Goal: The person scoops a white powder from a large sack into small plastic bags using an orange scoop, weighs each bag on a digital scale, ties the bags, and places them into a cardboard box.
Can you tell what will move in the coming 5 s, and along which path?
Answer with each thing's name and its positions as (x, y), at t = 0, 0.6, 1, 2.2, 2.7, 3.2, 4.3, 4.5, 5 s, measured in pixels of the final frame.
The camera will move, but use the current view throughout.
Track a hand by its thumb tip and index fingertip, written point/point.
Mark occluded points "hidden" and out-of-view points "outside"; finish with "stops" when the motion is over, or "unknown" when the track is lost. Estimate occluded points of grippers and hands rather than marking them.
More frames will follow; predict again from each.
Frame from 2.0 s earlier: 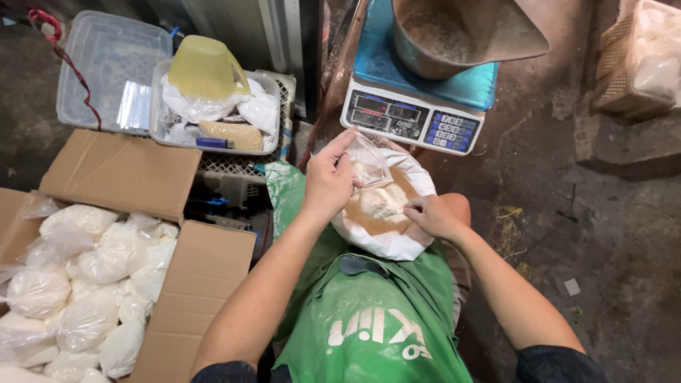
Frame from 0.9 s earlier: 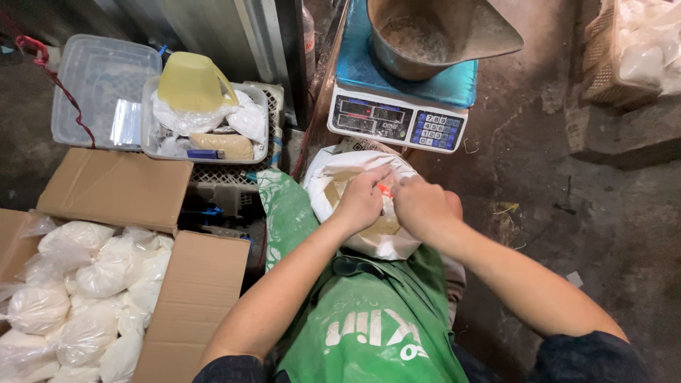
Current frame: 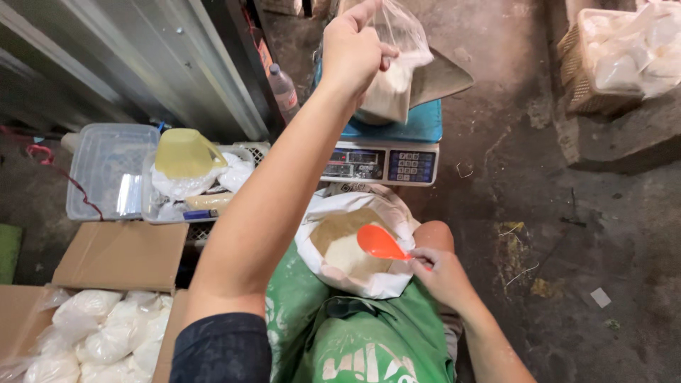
orange scoop: (381, 244) (366, 243) (341, 247) (378, 84) (364, 105) (384, 95) (342, 242) (331, 251) (312, 256)
small plastic bag of white powder: (392, 77) (372, 91) stops
left hand: (373, 33)/outside (347, 105)/(337, 81) (301, 211)/(298, 199) (313, 222)/(311, 206) (310, 230)/(309, 215) (309, 232)/(308, 217) (309, 236)/(307, 221) (319, 238)/(313, 224) (307, 213)/(308, 202)
right hand: (413, 263)/(410, 253) (391, 258)/(391, 250) (355, 251)/(357, 249) (402, 91)/(406, 90) (388, 112)/(396, 115) (411, 103)/(416, 113) (362, 254)/(361, 244) (341, 260)/(342, 237) (351, 214)/(356, 206)

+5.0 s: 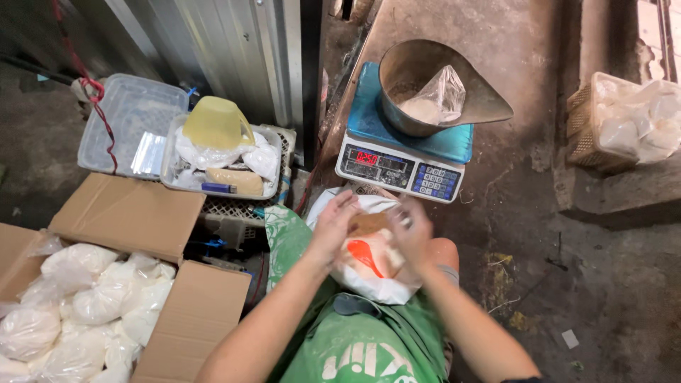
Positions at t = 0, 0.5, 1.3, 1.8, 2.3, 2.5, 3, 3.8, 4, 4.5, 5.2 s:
small plastic bag of white powder: (432, 102) (429, 86) (280, 272) (288, 277) (286, 283) (289, 278) (281, 281) (293, 272) (292, 269) (302, 265) (311, 270)
left hand: (353, 207)/(352, 196) (336, 229)/(340, 221) (254, 273)/(254, 246) (285, 299)/(288, 292) (279, 307)/(270, 304) (278, 308)/(272, 301) (299, 314)/(258, 254) (317, 271)/(307, 252) (311, 269)/(309, 252) (304, 265)/(307, 254) (293, 262)/(300, 272)
right hand: (392, 216)/(397, 209) (445, 75)/(452, 82) (321, 265)/(318, 261) (317, 295)/(326, 286) (321, 268)/(319, 231) (311, 274)/(306, 267) (313, 267)/(301, 264) (296, 268)/(284, 265) (290, 274)/(286, 242) (298, 242)/(283, 224) (341, 187)/(325, 202)

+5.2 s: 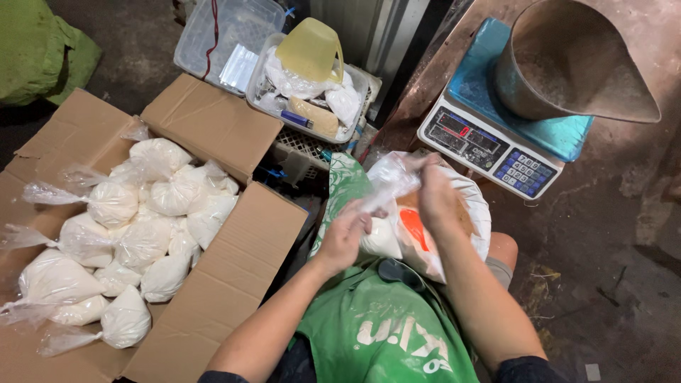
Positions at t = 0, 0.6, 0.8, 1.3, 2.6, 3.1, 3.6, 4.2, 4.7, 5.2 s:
small plastic bag of white powder: (378, 230) (376, 223) (368, 224) (369, 257) (348, 234) (350, 227) (351, 226) (354, 225) (352, 227) (349, 230)
left hand: (362, 217)/(365, 229) (351, 189)/(364, 208) (351, 194)/(359, 218) (375, 235)/(376, 244) (361, 264)/(363, 250) (348, 264)/(348, 244) (333, 239)/(341, 237) (339, 234)/(341, 234) (349, 225)/(347, 227) (345, 232)/(348, 228)
right hand: (432, 157)/(408, 167) (379, 232)/(392, 199) (389, 220)/(381, 215) (369, 200)/(358, 215) (367, 231)/(359, 225) (367, 228)/(364, 223) (362, 229)/(362, 224) (361, 237)/(369, 225) (354, 250)/(357, 226) (356, 245)/(356, 232)

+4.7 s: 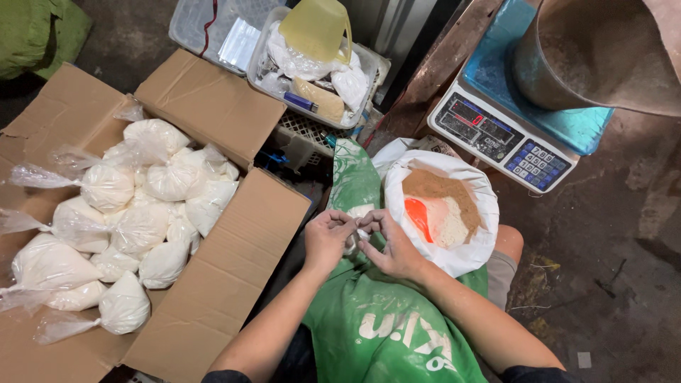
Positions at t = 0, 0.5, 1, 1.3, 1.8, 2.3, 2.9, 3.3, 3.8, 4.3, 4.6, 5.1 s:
small plastic bag of white powder: (359, 222) (356, 225) (357, 223) (356, 221) (358, 225) (356, 228) (366, 226) (321, 196) (188, 202) stops
left hand: (356, 219)/(353, 221) (351, 227)/(354, 222) (350, 240)/(357, 224) (353, 237)/(356, 223) (356, 230)/(349, 217) (352, 226)/(345, 218) (364, 235)/(366, 232) (307, 216)/(314, 212) (287, 206)/(289, 196) (389, 197)/(392, 173) (387, 262)/(390, 239) (399, 266)/(403, 251)
right hand: (360, 246)/(364, 222) (362, 241)/(363, 227) (364, 243)/(364, 226) (362, 236)/(368, 222) (365, 224)/(374, 213) (360, 231)/(362, 223) (380, 215)/(382, 210) (398, 200)/(403, 181) (391, 219)/(397, 188) (432, 225)/(440, 203) (421, 292)/(423, 279) (426, 278)/(424, 269)

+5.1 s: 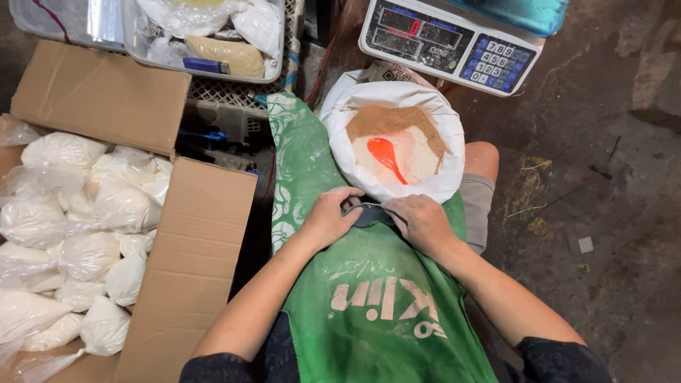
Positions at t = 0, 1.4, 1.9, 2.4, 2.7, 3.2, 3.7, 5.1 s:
empty clear plastic bag: hidden hidden (381, 222) (429, 209) (400, 208) (397, 205) (388, 193) (378, 150)
left hand: (359, 210)/(361, 194) (364, 217)/(365, 203) (367, 228)/(375, 227) (363, 228)/(369, 223) (347, 214)/(360, 173) (324, 186)/(340, 180) (314, 183)/(321, 182) (316, 175)/(314, 179)
right hand: (390, 215)/(386, 207) (385, 232)/(383, 225) (391, 231)/(390, 225) (501, 155)/(491, 154) (483, 158)/(475, 158) (472, 158)/(464, 162) (459, 157)/(455, 159) (435, 168)/(443, 165)

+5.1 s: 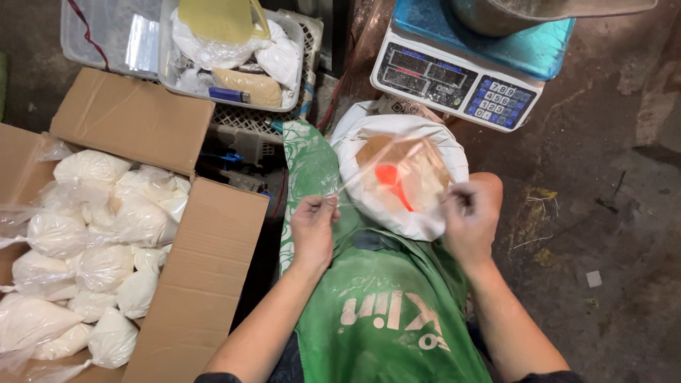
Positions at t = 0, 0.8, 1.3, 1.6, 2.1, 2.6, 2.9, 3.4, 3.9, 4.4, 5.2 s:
empty clear plastic bag: (392, 176) (383, 188) (389, 187) (399, 207) (397, 205) (402, 201) (406, 210) (423, 220) (391, 183) (387, 173) (385, 174)
left hand: (332, 198)/(331, 202) (374, 220)/(366, 216) (360, 217)/(366, 212) (378, 224)/(381, 223) (368, 210)/(373, 214) (371, 214)/(384, 195) (372, 225)/(389, 203) (382, 233)/(402, 212) (354, 178)/(367, 156) (350, 171)/(361, 151) (350, 172)/(360, 150)
right hand: (446, 194)/(454, 191) (389, 212)/(394, 202) (421, 191)/(425, 194) (417, 194)/(428, 198) (414, 199)/(427, 200) (421, 203)/(429, 198) (436, 214)/(444, 210) (453, 222)/(467, 224) (441, 186)/(442, 178) (391, 224)/(396, 218) (395, 214)/(390, 172)

